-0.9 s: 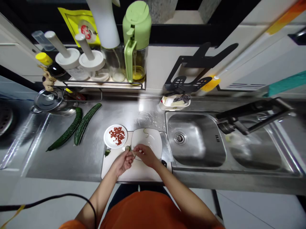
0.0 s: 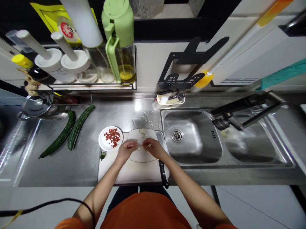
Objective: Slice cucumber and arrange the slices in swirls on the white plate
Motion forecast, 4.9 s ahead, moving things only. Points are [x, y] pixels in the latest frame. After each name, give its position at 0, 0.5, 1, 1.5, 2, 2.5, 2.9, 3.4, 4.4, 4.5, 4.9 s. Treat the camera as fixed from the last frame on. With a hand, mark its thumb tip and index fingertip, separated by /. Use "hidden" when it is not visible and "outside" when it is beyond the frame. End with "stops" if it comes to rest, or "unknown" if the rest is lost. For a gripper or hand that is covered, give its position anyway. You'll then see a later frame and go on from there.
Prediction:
thin cucumber slice: [140, 145] [141, 135] stops
thin cucumber slice: hidden hidden hidden hidden hidden hidden hidden [123, 151] [132, 155] [133, 156] [138, 156]
left hand: [138, 146]/[137, 143] [139, 138]/[138, 135] [139, 134]/[138, 131] [139, 134]/[139, 132] [138, 135]/[140, 132] [133, 137]/[135, 138] [121, 153]/[121, 151] [121, 153]/[121, 149] [130, 156]/[129, 157] [132, 157]/[131, 158] [135, 152]/[137, 155]
right hand: [145, 146]/[143, 146] [147, 135]/[145, 136] [145, 130]/[144, 131] [144, 131]/[144, 132] [144, 132]/[144, 133] [149, 134]/[147, 135] [150, 151]/[147, 151] [146, 158]/[143, 159] [138, 156]/[135, 152] [137, 155]/[135, 153] [139, 156]/[139, 157]

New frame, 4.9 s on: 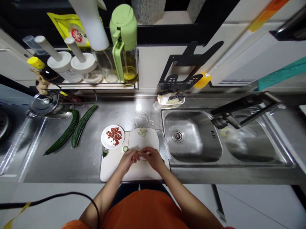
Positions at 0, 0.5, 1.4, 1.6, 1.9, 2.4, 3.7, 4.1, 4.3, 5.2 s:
thin cucumber slice: [139, 153] [145, 154] [152, 145] [153, 143] stops
left hand: [136, 149]/[138, 153] [143, 153]/[144, 150] [148, 146]/[149, 146] [149, 145]/[150, 144] [149, 144]/[151, 143] [150, 144]/[151, 142] [151, 144]/[151, 143] [144, 145]/[145, 143] [131, 149]/[132, 147] [124, 151]/[124, 153]
right hand: [140, 153]/[140, 154] [147, 153]/[145, 153] [157, 144]/[156, 145] [156, 142]/[156, 143] [156, 140]/[156, 141] [159, 140]/[158, 139] [159, 149]/[157, 140] [157, 150]/[157, 141] [154, 153]/[153, 145] [147, 158]/[145, 152]

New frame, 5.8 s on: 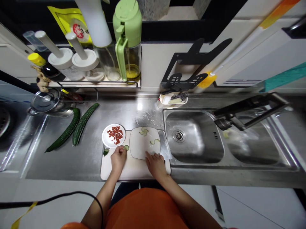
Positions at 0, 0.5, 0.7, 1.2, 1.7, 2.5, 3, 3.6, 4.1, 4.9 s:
thin cucumber slice: [126, 148] [126, 148] [126, 148] [125, 148] [125, 149] [126, 148] [147, 152] [155, 146] [156, 141] [156, 141]
left hand: [124, 150]/[124, 148] [123, 150]/[123, 150] [124, 150]/[123, 150] [122, 151]/[123, 149] [123, 151]/[124, 149] [126, 148]/[128, 152] [146, 152]/[146, 149] [153, 145]/[152, 145] [153, 139]/[155, 140] [153, 139]/[154, 140]
right hand: [147, 158]/[146, 152] [147, 157]/[145, 153] [146, 155]/[143, 152] [143, 155]/[140, 153] [126, 149]/[126, 150] [139, 149]/[137, 149] [150, 154]/[147, 152] [159, 150]/[155, 149] [158, 144]/[157, 145] [158, 143]/[157, 145]

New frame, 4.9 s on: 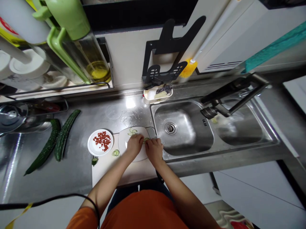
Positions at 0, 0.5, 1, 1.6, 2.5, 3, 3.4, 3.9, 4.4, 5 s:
thin cucumber slice: hidden hidden hidden [115, 154] [126, 158] [129, 157] [131, 155] [134, 156] [135, 154] [134, 157]
left hand: [142, 139]/[144, 139] [142, 139]/[143, 140] [132, 146]/[134, 145] [111, 157]/[112, 154] [124, 160]/[125, 158] [127, 159]/[129, 155] [129, 153]/[129, 150] [131, 154]/[133, 154] [132, 152]/[135, 153] [132, 155]/[135, 154]
right hand: [147, 143]/[147, 144] [148, 145]/[146, 144] [150, 149]/[147, 148] [140, 158]/[137, 157] [129, 157]/[127, 157] [131, 157]/[129, 159] [133, 157]/[132, 159] [138, 157]/[136, 158] [139, 156]/[137, 154] [139, 162]/[134, 159]

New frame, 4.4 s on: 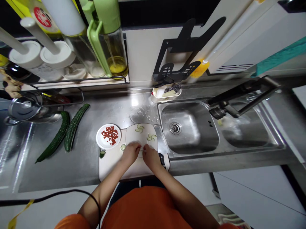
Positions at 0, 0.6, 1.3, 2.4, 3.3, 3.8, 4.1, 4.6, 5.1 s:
thin cucumber slice: hidden hidden hidden [123, 148] [123, 148] [123, 148] [123, 149] [136, 155] [139, 154]
left hand: [139, 148]/[142, 148] [139, 150]/[143, 149] [139, 153]/[144, 151] [120, 153]/[119, 148] [122, 150]/[122, 146] [122, 150]/[124, 148] [122, 152]/[122, 152] [135, 155]/[135, 154] [137, 152]/[139, 150]
right hand: [146, 151]/[144, 149] [146, 157]/[142, 154] [145, 159]/[141, 157] [145, 158]/[142, 156] [146, 159]/[142, 158] [146, 159]/[142, 158] [145, 159]/[141, 158] [138, 154]/[136, 154] [139, 153]/[137, 154]

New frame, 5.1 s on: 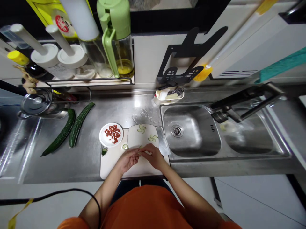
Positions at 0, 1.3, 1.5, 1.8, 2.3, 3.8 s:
left hand: [138, 150]/[140, 150] [139, 152]/[141, 152] [139, 152]/[141, 152] [139, 152]/[141, 152] [139, 152]/[140, 153] [123, 148]/[125, 146]
right hand: [141, 151]/[139, 152] [145, 148]/[144, 149] [145, 148]/[144, 149] [145, 148]/[144, 149] [145, 148]/[144, 149] [147, 155]/[146, 155]

